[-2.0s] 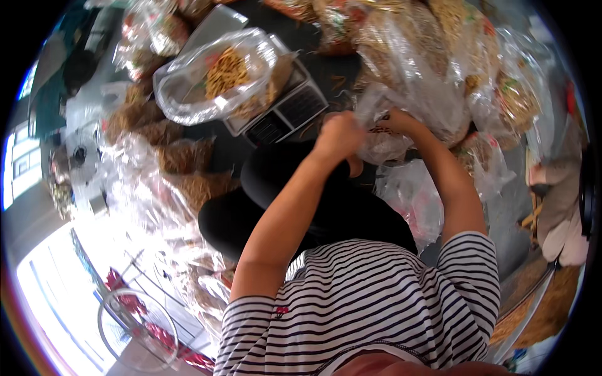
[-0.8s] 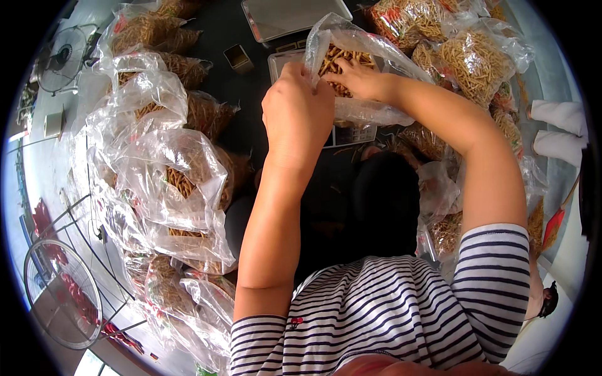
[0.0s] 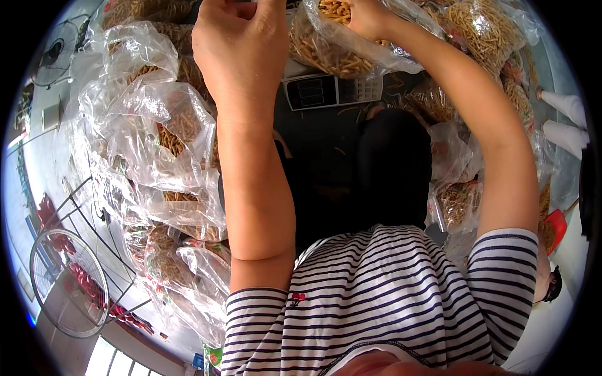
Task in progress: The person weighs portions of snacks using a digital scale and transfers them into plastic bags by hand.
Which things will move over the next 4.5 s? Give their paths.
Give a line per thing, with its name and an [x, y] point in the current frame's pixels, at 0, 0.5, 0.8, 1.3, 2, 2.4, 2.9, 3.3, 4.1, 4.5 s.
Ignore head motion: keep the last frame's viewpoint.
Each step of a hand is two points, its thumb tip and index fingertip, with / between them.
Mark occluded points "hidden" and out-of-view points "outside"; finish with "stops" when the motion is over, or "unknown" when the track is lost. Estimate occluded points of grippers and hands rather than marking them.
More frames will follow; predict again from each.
small open bag of spare snack sticks: [450, 152] [450, 152] [450, 152] [450, 152] [441, 150] [443, 147] [451, 149] [428, 125] [450, 158] [455, 166]
handful of snack sticks: [336, 10] [339, 9] [340, 7] [346, 2] [459, 180] hidden hidden hidden hidden hidden
left hand: outside outside outside outside [443, 188]/[441, 160] [439, 175]/[442, 166] [445, 183]/[439, 168] [436, 169]/[437, 162] [430, 195]/[428, 187] [431, 237]/[431, 225]
right hand: [329, 29]/[325, 5] [334, 31]/[332, 3] [336, 23]/outside [342, 20]/outside [457, 181]/[456, 166] [425, 139]/[421, 135] [480, 121]/[474, 110] [339, 32]/[325, 30] [472, 164]/[472, 159] [441, 151]/[435, 148]

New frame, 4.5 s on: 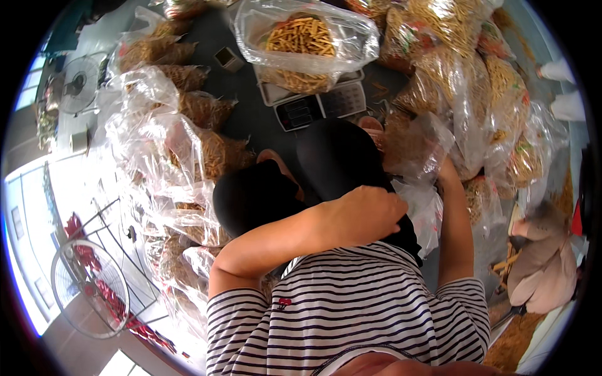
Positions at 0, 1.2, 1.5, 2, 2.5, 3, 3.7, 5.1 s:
clear bag of snack sticks: [301, 45] [87, 126] [71, 272] [147, 263] hidden hidden hidden hidden
clear bag of snack sticks: [480, 202] [480, 202] [480, 202] [480, 202] [480, 202] [462, 196] [487, 213] [285, 47]

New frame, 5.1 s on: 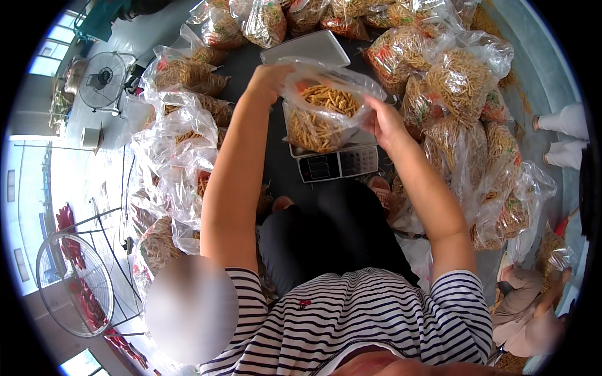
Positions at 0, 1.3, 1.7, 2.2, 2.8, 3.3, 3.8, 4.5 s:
small handful of snack sticks: hidden hidden hidden hidden [361, 99] [329, 89] hidden hidden
left hand: [292, 67]/[290, 72] [291, 106]/[282, 105] [284, 114]/[274, 110] [287, 109]/[283, 108] [262, 113]/[258, 112] [260, 112]/[256, 111] [255, 114]/[250, 115] [272, 104]/[270, 102]
right hand: [365, 96]/[359, 102] [448, 170]/[442, 172] [415, 206]/[415, 202] [426, 208]/[427, 206] [368, 105]/[362, 90] [332, 82]/[327, 80] [354, 85]/[349, 79] [370, 68]/[365, 59]

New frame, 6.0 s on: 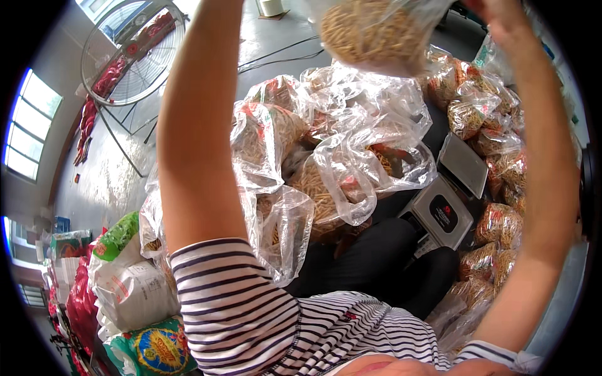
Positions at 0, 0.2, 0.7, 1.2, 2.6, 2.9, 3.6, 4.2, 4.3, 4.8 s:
clear bag of snack sticks: [376, 33] [302, 79] hidden hidden hidden hidden hidden hidden hidden hidden
clear bag of snack sticks: [432, 339] [432, 339] [432, 339] outside [488, 375] [517, 281] [473, 212] stops
left hand: outside [237, 52]/[236, 56] [255, 40]/[247, 24] [478, 282]/[472, 278] [524, 337]/[512, 333] [523, 205]/[529, 201] [468, 181]/[458, 182] [489, 172]/[486, 165] [484, 171]/[482, 165] [474, 176]/[467, 159]
right hand: outside [348, 89]/[342, 85] [406, 249]/[411, 239] outside unknown

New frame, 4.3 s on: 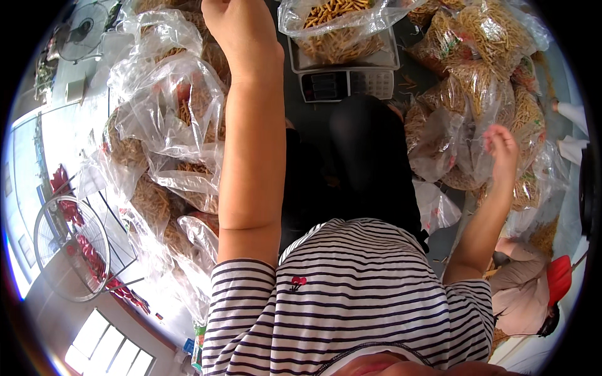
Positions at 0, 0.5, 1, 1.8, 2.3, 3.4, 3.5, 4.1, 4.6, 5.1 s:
clear bag of snack sticks: [339, 26] [339, 26] [347, 6] [337, 12] stops
handful of snack sticks: hidden hidden hidden [323, 5] hidden [518, 78] [519, 98] hidden hidden hidden
left hand: outside outside outside outside outside [367, 16]/[354, 8] [405, 48]/[386, 31] [447, 152]/[450, 146] [443, 87]/[438, 77] [201, 21]/[217, 12]
right hand: [489, 136]/[486, 130] [488, 105]/[479, 96] [339, 25]/[303, 10] [330, 21]/[320, 6] unknown

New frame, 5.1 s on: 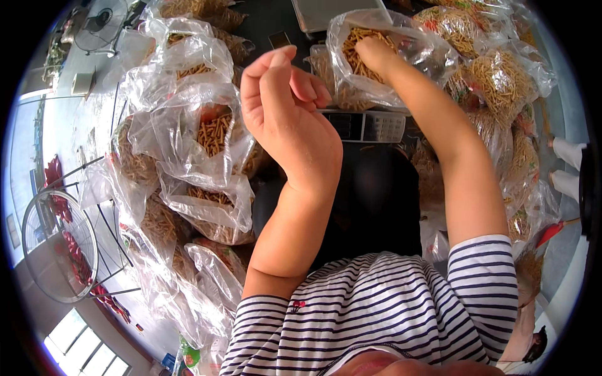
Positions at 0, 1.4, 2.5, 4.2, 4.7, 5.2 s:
clear bag of snack sticks: [372, 61] [372, 61] [372, 61] [189, 345] outside [281, 308]
left hand: [280, 62]/[296, 55] [309, 50]/[314, 54] [279, 65]/[286, 47] unknown
right hand: [360, 50]/[360, 50] [460, 121]/[456, 111] [479, 211]/[478, 208] unknown

